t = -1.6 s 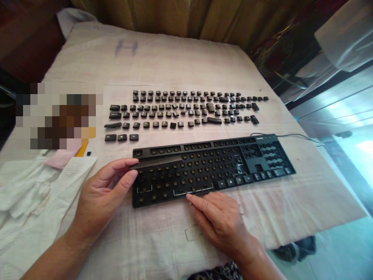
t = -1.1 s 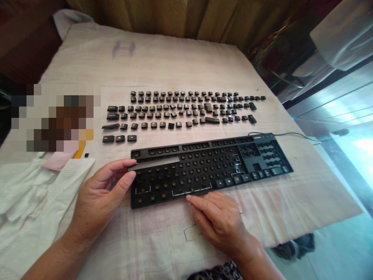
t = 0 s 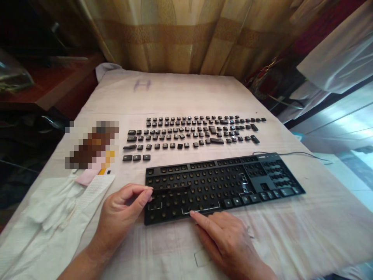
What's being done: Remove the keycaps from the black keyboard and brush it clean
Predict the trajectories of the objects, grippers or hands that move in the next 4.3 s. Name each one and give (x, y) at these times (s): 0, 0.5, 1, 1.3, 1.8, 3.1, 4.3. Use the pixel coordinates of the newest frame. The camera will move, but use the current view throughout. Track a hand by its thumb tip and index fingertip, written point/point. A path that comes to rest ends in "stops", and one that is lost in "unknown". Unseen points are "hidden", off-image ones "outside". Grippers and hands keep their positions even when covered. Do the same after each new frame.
long black spacebar keycap: (170, 191) (173, 197) (182, 218) (182, 216) (182, 214) (180, 219) (180, 218)
left hand: (151, 190)/(151, 195) (150, 193)/(150, 201) (162, 206)/(159, 217) (162, 208)/(161, 219) (165, 218)/(166, 209) (162, 217)/(164, 219) (164, 217)/(166, 209)
right hand: (203, 224)/(192, 215) (208, 225)/(197, 219) (210, 224)/(200, 210) (210, 220)/(200, 208) (210, 219)/(201, 208) (206, 222)/(198, 217) (205, 227)/(195, 222)

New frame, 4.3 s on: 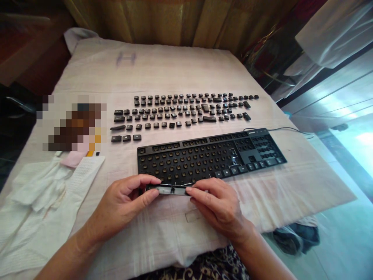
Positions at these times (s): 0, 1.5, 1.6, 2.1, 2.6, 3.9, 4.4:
long black spacebar keycap: (173, 190) (177, 190) (177, 190) (177, 196) (182, 199) (155, 137) (160, 134)
left hand: (157, 190)/(159, 184) (153, 193)/(153, 188) (153, 192)/(152, 189) (152, 198)/(150, 197) (159, 202)/(159, 198) (136, 137)/(139, 137) (146, 133)/(146, 135)
right hand: (196, 195)/(186, 192) (201, 192)/(203, 194) (200, 193)/(203, 194) (201, 199)/(202, 202) (206, 201)/(204, 202) (207, 196)/(201, 198) (211, 199)/(203, 201)

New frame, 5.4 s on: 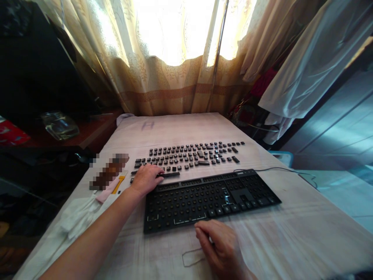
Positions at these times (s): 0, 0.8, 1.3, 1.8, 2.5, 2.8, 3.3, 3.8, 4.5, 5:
wire keycap puller with black grip: (209, 254) (212, 250) (211, 245) (228, 216) (234, 214) (234, 211) (233, 212) (236, 222) (234, 225) (234, 209)
left hand: (161, 178)/(163, 175) (160, 178)/(161, 174) (159, 178)/(161, 174) (161, 177)/(159, 171) (160, 178)/(159, 172) (161, 177)/(160, 173) (160, 176)/(162, 174) (153, 177)/(156, 176) (146, 201)/(146, 195) (146, 200)/(147, 193)
right hand: (201, 229)/(196, 232) (212, 246)/(207, 243) (214, 250)/(210, 249) (226, 221)/(221, 205) (236, 213)/(231, 201) (234, 211)/(229, 198) (235, 213)/(230, 199) (230, 225)/(230, 215) (225, 230)/(225, 225) (225, 211)/(226, 206)

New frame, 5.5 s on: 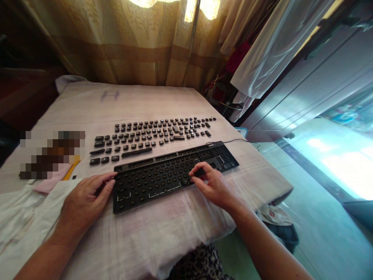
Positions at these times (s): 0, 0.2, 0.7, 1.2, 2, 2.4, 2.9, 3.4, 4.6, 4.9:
wire keycap puller with black grip: (200, 172) (198, 172) (193, 181) (198, 179) (191, 185) (168, 195) (160, 191) (165, 198) (162, 213) (162, 213)
small black keycap: (185, 180) (185, 180) (185, 180) (185, 180) (176, 194) (153, 203) (124, 179) (122, 178) (160, 146) (158, 150)
left hand: (112, 181)/(115, 175) (112, 182)/(114, 174) (113, 181)/(115, 175) (113, 181)/(115, 175) (141, 196)/(146, 187) (154, 205)/(161, 202) (121, 184)/(128, 175) (124, 182)/(127, 172) (118, 180)/(121, 169) (117, 179)/(120, 169)
right hand: (192, 178)/(192, 174) (192, 178)/(190, 174) (189, 183)/(185, 184) (193, 181)/(191, 179) (181, 188)/(184, 185) (161, 199)/(161, 200) (163, 195)/(157, 192) (169, 194)/(163, 189) (163, 149)/(160, 146) (161, 151)/(159, 148)

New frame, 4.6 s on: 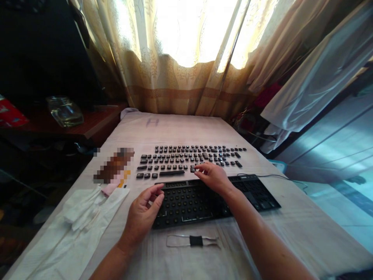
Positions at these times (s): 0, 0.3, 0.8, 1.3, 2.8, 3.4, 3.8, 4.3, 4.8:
wire keycap puller with black grip: (196, 241) (196, 241) (196, 241) (196, 241) (266, 184) (242, 199) (214, 206) (204, 212) (207, 211)
small black keycap: hidden hidden hidden hidden (209, 207) (195, 215) stops
black keyboard: (215, 199) (215, 199) (215, 199) (215, 199) (207, 199) (190, 204) (187, 202) stops
left hand: (162, 195)/(162, 186) (161, 195)/(162, 186) (162, 194)/(162, 186) (162, 193)/(160, 185) (156, 205)/(152, 182) (171, 225)/(174, 206) (186, 232)/(191, 226) stops
right hand: (196, 173)/(193, 170) (193, 175)/(191, 172) (192, 175)/(190, 172) (201, 184)/(197, 185) (261, 190)/(254, 187) (230, 203)/(233, 197) (203, 212)/(203, 205) (200, 214)/(196, 213) (202, 215)/(198, 212)

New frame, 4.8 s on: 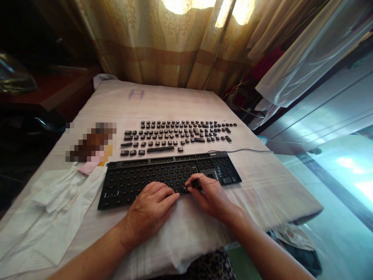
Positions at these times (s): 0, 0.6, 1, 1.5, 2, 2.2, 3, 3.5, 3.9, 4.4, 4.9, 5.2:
wire keycap puller with black grip: (196, 183) (201, 175) (196, 183) (187, 188) (188, 190) (185, 195) (181, 188) (176, 186) (179, 185) stops
small black keycap: (184, 189) (185, 189) (180, 195) (168, 193) (163, 187) (159, 184) (151, 175) (154, 178) (159, 183) (188, 148) stops
left hand: (173, 202)/(179, 196) (172, 201)/(179, 196) (178, 204)/(177, 185) (166, 200)/(165, 190) (162, 193)/(159, 187) (159, 187)/(156, 181) (152, 179)/(151, 172) (154, 183)/(155, 175) (156, 187)/(155, 174) (152, 183)/(153, 168) stops
right hand: (190, 186)/(187, 184) (193, 179)/(195, 180) (188, 188)/(188, 186) (178, 191)/(178, 193) (179, 188)/(179, 194) (178, 189)/(173, 195) (180, 182)/(174, 185) (170, 181)/(165, 177) (163, 184)/(160, 181) (192, 151)/(188, 149) stops

